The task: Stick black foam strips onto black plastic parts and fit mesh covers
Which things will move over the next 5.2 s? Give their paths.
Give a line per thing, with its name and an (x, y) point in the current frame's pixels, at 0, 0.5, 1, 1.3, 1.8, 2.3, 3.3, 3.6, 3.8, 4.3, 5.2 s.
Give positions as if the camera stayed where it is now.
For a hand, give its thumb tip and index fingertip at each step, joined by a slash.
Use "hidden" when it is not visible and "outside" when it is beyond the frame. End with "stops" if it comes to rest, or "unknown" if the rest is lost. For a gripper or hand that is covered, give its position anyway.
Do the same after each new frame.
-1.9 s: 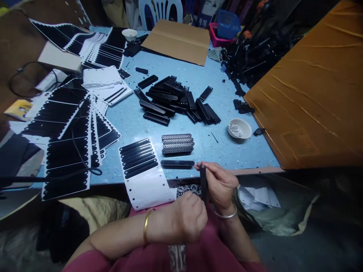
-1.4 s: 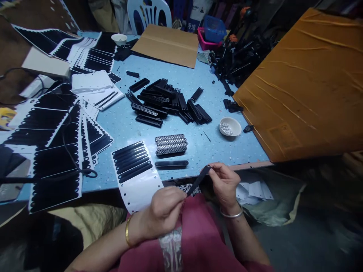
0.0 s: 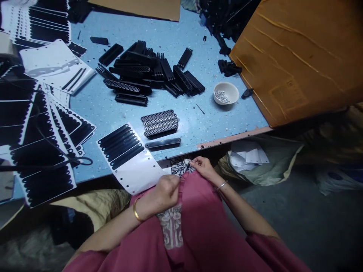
black foam strip: (185, 170) (171, 174) (174, 174) (176, 174) (176, 177) (176, 176) (178, 179) (175, 176) (178, 175) (180, 172) (172, 153)
left hand: (177, 183)/(179, 191) (154, 185)/(157, 190) (155, 187)/(164, 184) (157, 193)/(168, 182) (158, 194)/(169, 184) (160, 194)/(169, 185) (162, 194)/(172, 186) (155, 189)/(165, 185) (158, 186)/(165, 185) (161, 183)/(167, 182) (158, 165)/(158, 168)
right hand: (190, 162)/(194, 165) (189, 167)/(194, 168) (196, 166)/(198, 165) (196, 166)/(193, 166) (189, 171)/(189, 166) (188, 169)/(187, 168) (191, 167)/(191, 168) (208, 156)/(209, 154) (212, 151)/(215, 150) (219, 154)/(216, 149) (201, 161)/(198, 155)

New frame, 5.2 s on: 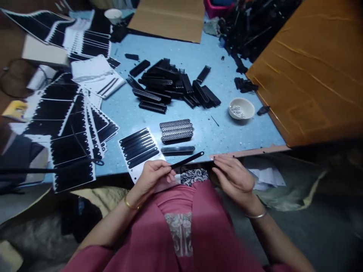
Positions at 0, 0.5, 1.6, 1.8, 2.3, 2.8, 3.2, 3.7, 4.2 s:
black foam strip: (188, 159) (177, 159) (181, 141) (177, 141) (172, 140) stops
black plastic part with mesh top: (177, 137) (177, 137) (177, 137) (176, 141) (173, 142) stops
left hand: (174, 169)/(173, 171) (168, 160)/(170, 163) (163, 145)/(165, 140) stops
right hand: (215, 170)/(212, 164) (189, 162)/(183, 159) (191, 141)/(190, 141) (186, 142)/(183, 140) (180, 140)/(177, 140) stops

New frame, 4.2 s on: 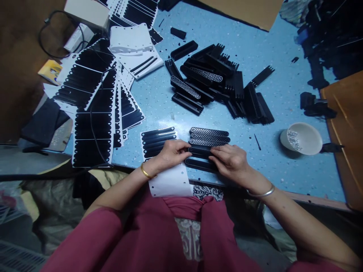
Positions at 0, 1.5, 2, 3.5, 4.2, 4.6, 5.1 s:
right hand: (212, 155)/(208, 155) (213, 157)/(208, 153) (215, 156)/(210, 153) (221, 153)/(223, 158) (215, 157)/(222, 152) (209, 151)/(224, 158) (207, 150)/(220, 156)

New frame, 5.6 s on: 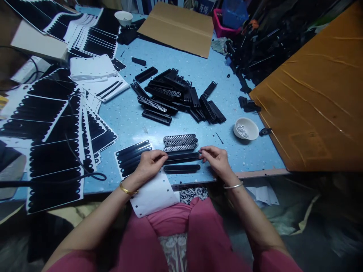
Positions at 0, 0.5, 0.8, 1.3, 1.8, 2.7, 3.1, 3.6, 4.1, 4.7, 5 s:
black foam strip: hidden hidden hidden hidden hidden (137, 181) (137, 181) (137, 188) (162, 173) (183, 153) (183, 163)
white backing sheet with black strips: (145, 178) (145, 178) (145, 178) (145, 178) (145, 178) (146, 186) (147, 188) (148, 191) (143, 186) stops
left hand: (166, 156)/(168, 158) (168, 156)/(171, 155) (168, 156)/(172, 156) (168, 156)/(172, 157) (163, 156)/(169, 153) (126, 206)/(125, 197) (125, 202)/(125, 198) (129, 203)/(129, 197) (128, 198)/(125, 192) (165, 161)/(166, 159) (167, 162)/(170, 162)
right hand: (200, 150)/(200, 153) (195, 155)/(195, 152) (195, 154)/(195, 153) (194, 153)/(194, 153) (208, 151)/(206, 151) (140, 199)/(136, 197) (135, 198)/(132, 193) (134, 194)/(130, 195) (168, 168)/(164, 164) (203, 150)/(200, 149) (200, 158)/(197, 159)

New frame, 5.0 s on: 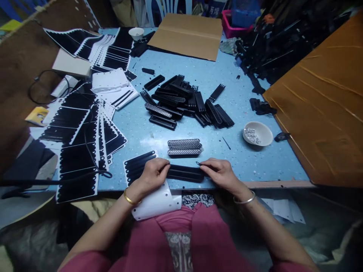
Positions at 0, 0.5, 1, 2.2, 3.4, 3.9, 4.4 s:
black foam strip: (185, 168) (182, 157) (176, 154) (180, 157) stops
black plastic part with mesh top: (184, 153) (184, 153) (184, 153) (181, 159) stops
left hand: (169, 166)/(172, 166) (179, 156)/(177, 160) (167, 149)/(167, 153) (170, 160)/(173, 156) (171, 160)/(173, 157) (171, 157)/(173, 158) (171, 154)/(173, 157)
right hand: (202, 164)/(199, 164) (185, 164)/(182, 157) (186, 156)/(182, 153) (188, 159)/(184, 157) stops

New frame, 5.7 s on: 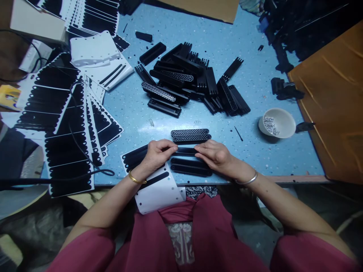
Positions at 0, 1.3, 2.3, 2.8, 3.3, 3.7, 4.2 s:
black foam strip: (187, 151) (191, 149) (193, 149) (194, 150) (188, 149) (192, 150) (194, 158)
black plastic part with mesh top: (187, 153) (191, 153) (193, 151) (194, 153) (189, 151) (192, 153) (194, 161)
left hand: (178, 148)/(177, 152) (180, 152)/(181, 148) (189, 151)/(186, 149) (189, 150)/(186, 150) (184, 154)/(185, 150) (183, 154)/(184, 147) (136, 197)/(133, 199)
right hand: (198, 155)/(191, 151) (207, 148)/(209, 152) (198, 150)/(199, 150) (203, 142)/(203, 151) (188, 150)/(192, 155) (207, 143)/(205, 151) (163, 193)/(153, 192)

